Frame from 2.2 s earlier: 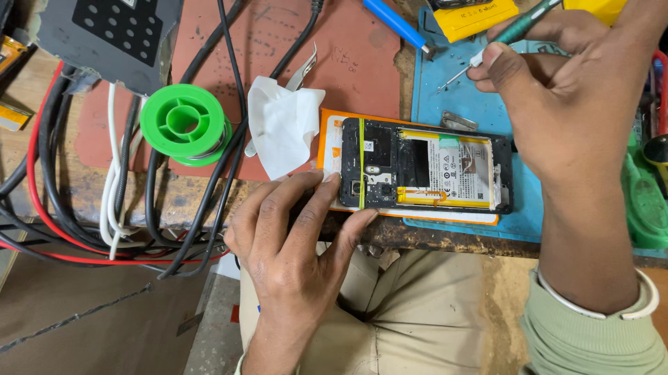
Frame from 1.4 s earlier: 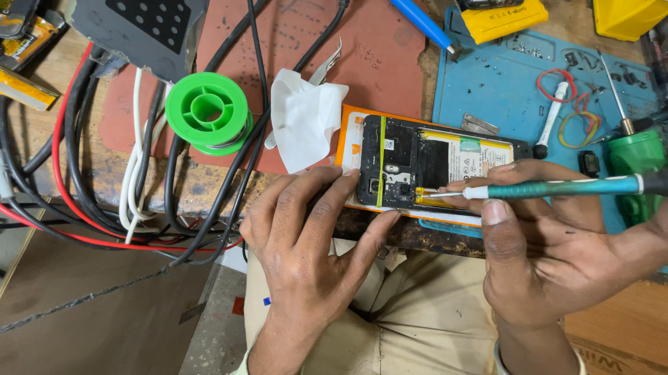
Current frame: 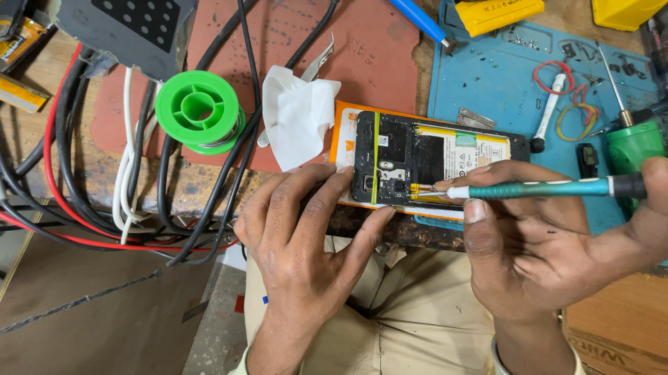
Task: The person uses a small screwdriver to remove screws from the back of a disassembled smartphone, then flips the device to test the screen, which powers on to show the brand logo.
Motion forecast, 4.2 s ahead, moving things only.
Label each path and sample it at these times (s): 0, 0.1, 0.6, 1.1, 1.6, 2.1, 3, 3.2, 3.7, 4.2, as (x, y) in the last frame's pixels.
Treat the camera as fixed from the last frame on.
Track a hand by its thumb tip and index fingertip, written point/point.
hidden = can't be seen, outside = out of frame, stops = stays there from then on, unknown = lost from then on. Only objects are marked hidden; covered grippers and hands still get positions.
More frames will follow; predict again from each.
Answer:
teal precision screwdriver: (532, 190) (531, 191) (495, 162) (497, 162) (495, 164) (497, 165) (519, 191) (517, 190) (528, 199) (525, 204)
left hand: (383, 210)/(345, 173) (383, 209)/(345, 173) (398, 212)/(349, 161) (398, 212)/(349, 161) (397, 211)/(348, 159) (396, 211)/(347, 160) (384, 225)/(374, 210) (390, 225)/(373, 206) (387, 239)/(377, 218) (388, 242)/(376, 218)
right hand: (485, 211)/(628, 193) (475, 211)/(619, 190) (454, 185)/(565, 101) (451, 183)/(586, 100) (454, 188)/(567, 102) (437, 199)/(560, 93) (461, 217)/(471, 197) (462, 220)/(478, 188) (464, 220)/(479, 188) (467, 228)/(486, 193)

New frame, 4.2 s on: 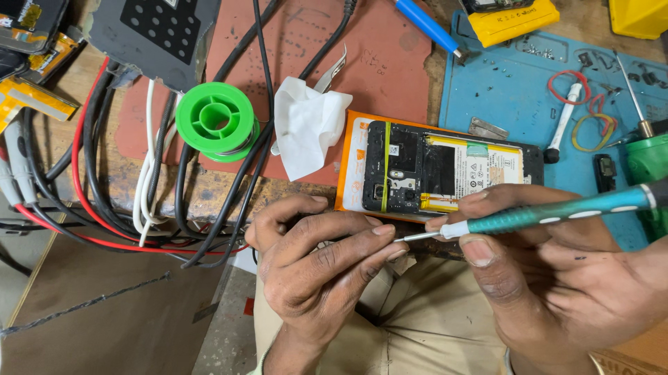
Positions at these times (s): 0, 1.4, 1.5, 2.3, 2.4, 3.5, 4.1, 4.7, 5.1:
teal precision screwdriver: (538, 216) (529, 216) (539, 200) (488, 201) (473, 189) (467, 170) (463, 167) (615, 66) (628, 16)
left hand: (397, 250)/(385, 226) (410, 256)/(380, 211) (417, 248)/(366, 186) (407, 222)/(355, 164) (408, 221)/(357, 161) (407, 212)/(362, 158) (406, 212)/(362, 159) (408, 214)/(362, 163) (403, 215)/(360, 167)
right hand: (477, 239)/(497, 203) (474, 230)/(493, 203) (486, 207)/(509, 185) (439, 216)/(587, 183) (436, 212)/(559, 130) (435, 198)/(521, 111) (420, 186)/(517, 95) (574, 99)/(598, 81) (607, 54)/(637, 21)

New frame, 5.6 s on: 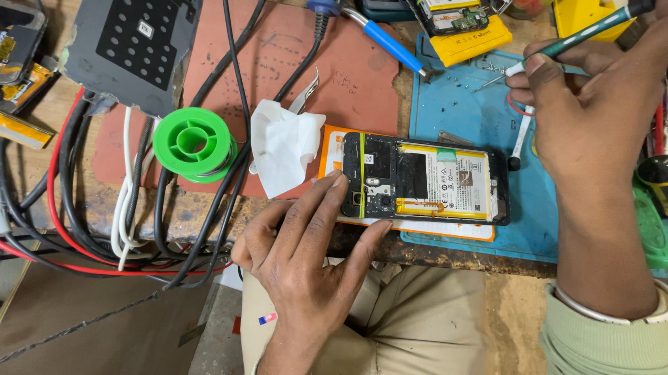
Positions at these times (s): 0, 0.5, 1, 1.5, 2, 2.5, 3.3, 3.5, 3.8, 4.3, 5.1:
teal precision screwdriver: (558, 47) (548, 61) (477, 87) (473, 88) (477, 88) (500, 84) (468, 89) (470, 89) (466, 88) (442, 84) (418, 77)
left hand: (383, 228)/(337, 182) (384, 226)/(338, 183) (386, 227)/(339, 181) (387, 227)/(339, 181) (430, 220)/(375, 138) (438, 231)/(368, 143) (427, 226)/(354, 133) (431, 228)/(371, 140) (428, 228)/(350, 125) (425, 228)/(353, 123) (421, 230)/(350, 123)
right hand: (556, 88)/(636, 27) (507, 96)/(591, 50) (444, 95)/(534, 49) (441, 103)/(537, 43) (441, 124)/(531, 59) (455, 86)/(605, 7) (436, 112)/(569, 38) (434, 120)/(535, 75) (431, 122)/(529, 75) (412, 124)/(507, 53) (399, 118)/(465, 21)

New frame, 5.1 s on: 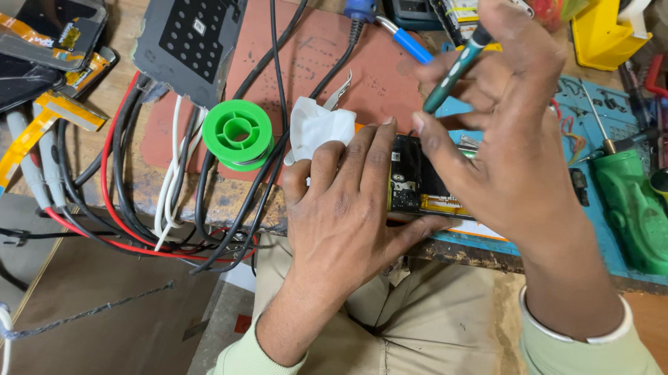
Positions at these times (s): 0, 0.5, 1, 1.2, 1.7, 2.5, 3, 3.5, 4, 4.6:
teal precision screwdriver: (451, 80) (461, 80) (451, 77) (457, 75) (569, 51) (548, 44) (488, 109) (474, 117) stops
left hand: (440, 228)/(380, 123) (445, 224)/(379, 122) (441, 227)/(379, 124) (441, 228)/(379, 125) (441, 226)/(380, 127) (443, 227)/(372, 119) (444, 228)/(356, 106) stops
right hand: (428, 119)/(501, 31) (430, 114)/(513, 17) (418, 118)/(496, 11) (426, 120)/(509, 25) (560, 84)/(647, 25) (546, 80)/(654, 21) (451, 121)/(572, 59) (441, 135)/(540, 91) (444, 138)/(542, 93) (445, 140)/(541, 98)

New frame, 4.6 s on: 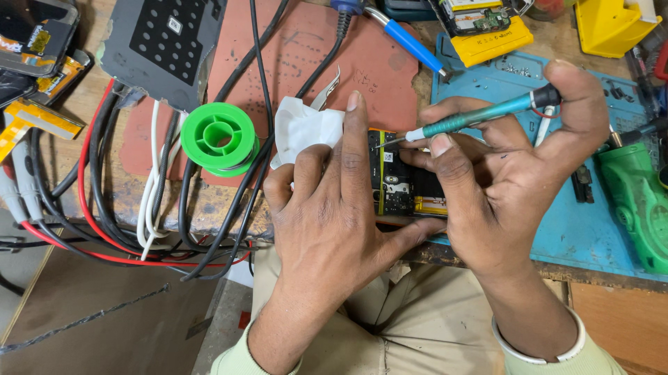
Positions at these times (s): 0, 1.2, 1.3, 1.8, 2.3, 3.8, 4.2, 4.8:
teal precision screwdriver: (470, 118) (422, 98) (422, 102) (410, 99) (413, 92) (416, 89) (554, 24) (554, 44)
left hand: (441, 232)/(346, 103) (439, 225)/(347, 103) (435, 230)/(365, 131) (433, 226)/(367, 161) (434, 222)/(370, 162) (438, 226)/(363, 155) (435, 223)/(362, 176) (436, 226)/(358, 184)
right hand: (439, 139)/(540, 94) (398, 136)/(467, 53) (398, 137)/(471, 53) (385, 137)/(460, 38) (384, 129)/(458, 22) (392, 134)/(469, 22) (512, 75)/outside (541, 79)/(654, 20)

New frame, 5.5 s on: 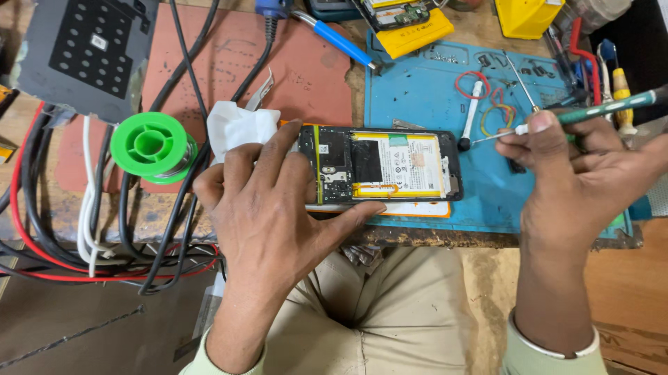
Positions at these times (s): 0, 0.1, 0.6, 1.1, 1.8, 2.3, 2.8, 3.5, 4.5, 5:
teal precision screwdriver: (569, 117) (558, 131) (544, 130) (545, 134) (544, 133) (541, 134) (548, 135) (531, 123) (539, 119) (551, 130)
left hand: (376, 206)/(299, 189) (375, 207)/(297, 194) (373, 206)/(295, 201) (374, 204)/(296, 195) (374, 204)/(297, 197) (374, 203)/(297, 198) (376, 205)/(297, 198) (376, 206)/(300, 174) (476, 246)/(444, 156) (483, 247)/(438, 163)
right hand: (542, 124)/(647, 97) (527, 144)/(644, 105) (511, 157)/(611, 116) (513, 162)/(607, 125) (510, 163)/(605, 125) (510, 160)/(609, 124) (505, 162)/(611, 131) (496, 148)/(603, 89) (499, 146)/(621, 104) (514, 159)/(632, 122)

